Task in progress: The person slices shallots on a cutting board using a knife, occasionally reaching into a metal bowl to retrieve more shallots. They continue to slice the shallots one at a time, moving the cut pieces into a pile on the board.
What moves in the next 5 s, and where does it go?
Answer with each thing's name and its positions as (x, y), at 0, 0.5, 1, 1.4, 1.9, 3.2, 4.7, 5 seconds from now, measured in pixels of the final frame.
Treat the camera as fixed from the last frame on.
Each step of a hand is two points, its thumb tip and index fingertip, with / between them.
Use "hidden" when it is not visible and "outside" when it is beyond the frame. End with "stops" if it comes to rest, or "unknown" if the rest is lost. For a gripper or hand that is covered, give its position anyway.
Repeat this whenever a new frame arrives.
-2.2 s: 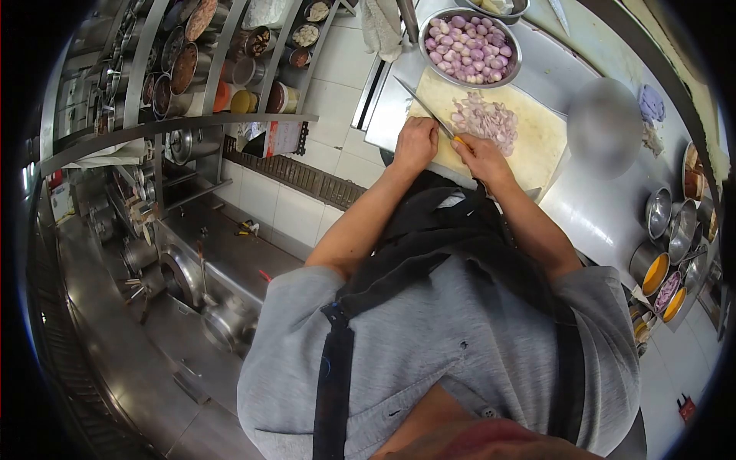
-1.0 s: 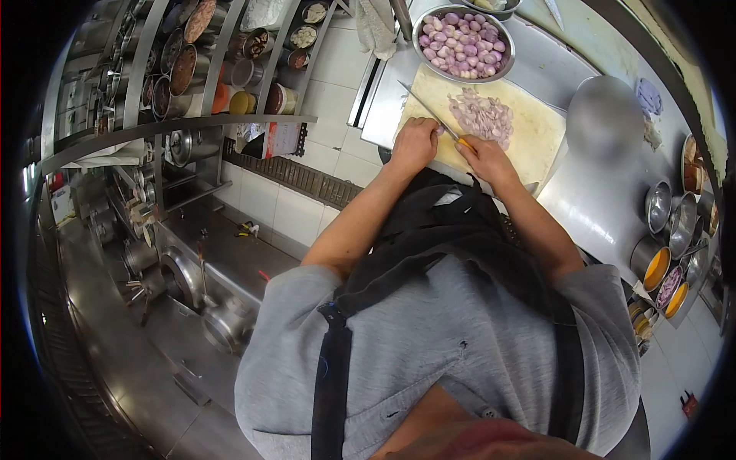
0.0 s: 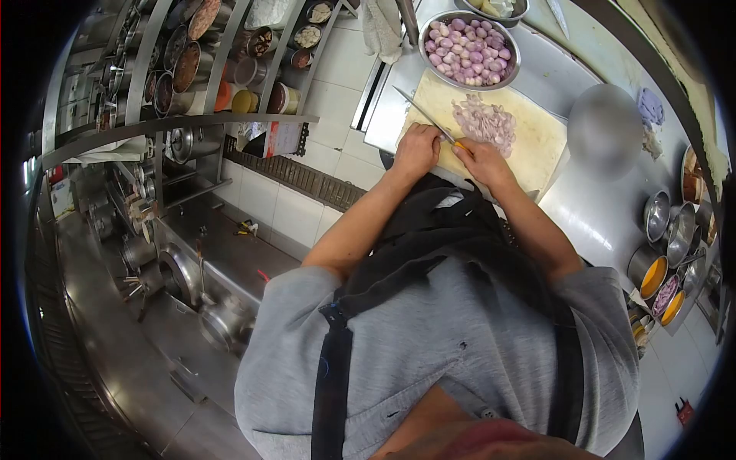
knife with yellow handle: (443, 131) (447, 129) (453, 133) (446, 129) hidden (440, 124) (479, 141) (475, 137)
peeled purple shallot: hidden hidden hidden hidden hidden hidden (470, 53) (439, 126)
left hand: (436, 136)/(438, 134) (440, 134)/(441, 131) (438, 129)/(438, 123) (439, 127)/(440, 124) (437, 129)/(438, 126) (438, 127)/(437, 126) (472, 60)/(471, 45) (444, 125)/(439, 116)

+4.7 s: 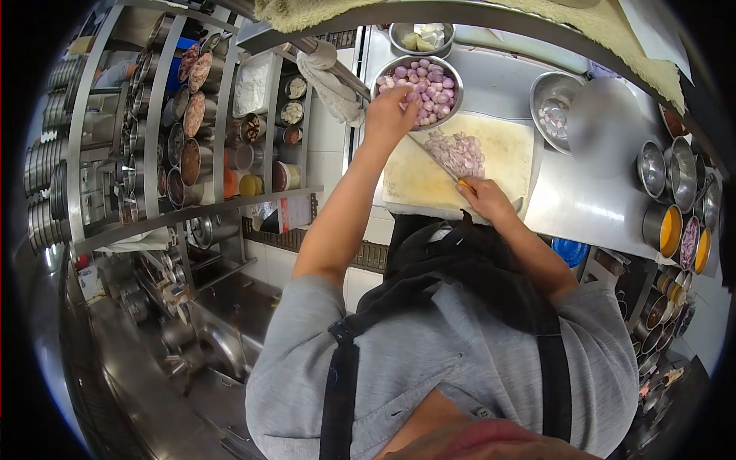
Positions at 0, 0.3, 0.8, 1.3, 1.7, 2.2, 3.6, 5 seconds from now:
knife with yellow handle: (450, 172) (445, 170) (433, 189) (430, 191) (423, 184) (430, 175) (415, 171) (419, 175)
peeled purple shallot: (412, 98) (410, 171) stops
left hand: (415, 103)/(410, 90) (413, 169)/(407, 162) (403, 181)/(400, 172) (405, 179)/(403, 172) stops
right hand: (459, 184)/(461, 181) (458, 185)/(460, 181) (448, 202)/(454, 200) (444, 205)/(450, 203) (435, 195)/(441, 192) (444, 188)/(448, 184) (428, 182)/(431, 179) (432, 185)/(436, 183)

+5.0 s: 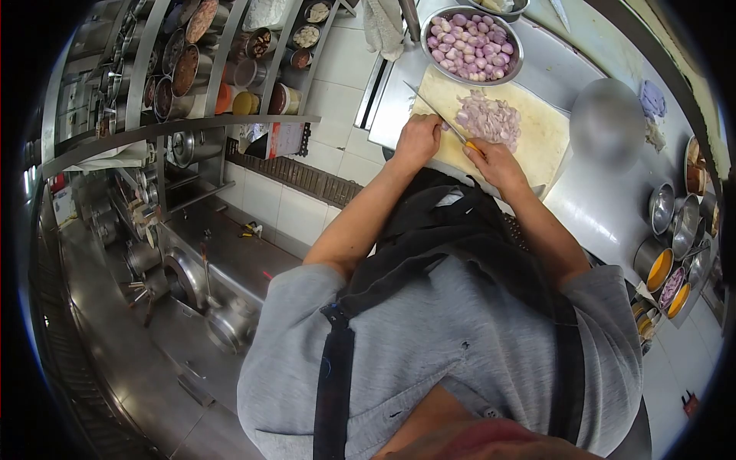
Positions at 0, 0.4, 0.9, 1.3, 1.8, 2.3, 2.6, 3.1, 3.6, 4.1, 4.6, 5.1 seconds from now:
knife with yellow handle: (453, 130) (449, 126) (448, 124) (448, 127) (446, 124) (444, 121) (445, 121) (450, 142) (469, 125) (466, 133) (458, 127) (449, 122)
purple shallot half: (462, 116) (462, 116) hidden hidden hidden hidden hidden (467, 113) (447, 129) stops
right hand: (466, 145)/(468, 143) (462, 141)/(465, 141) (460, 138)/(463, 134) (460, 140)/(461, 133) (460, 140)/(462, 138) (457, 136)/(459, 136) (457, 136)/(459, 136) (462, 155)/(461, 147) (482, 145)/(483, 141) (479, 149)/(480, 146) (469, 141)/(471, 138) (463, 138)/(464, 133)

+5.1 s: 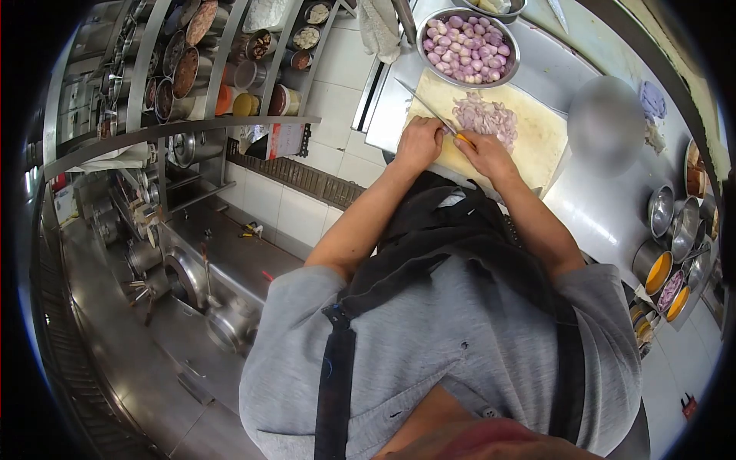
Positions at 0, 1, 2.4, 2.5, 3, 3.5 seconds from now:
knife with yellow handle: (445, 124) (464, 130) (450, 133) (444, 127) (445, 128) (454, 136)
right hand: (459, 140)/(460, 135) (474, 148)/(476, 143) (461, 148)/(464, 143) (456, 143)/(459, 136) (455, 143)/(459, 134) (465, 150)/(464, 146)

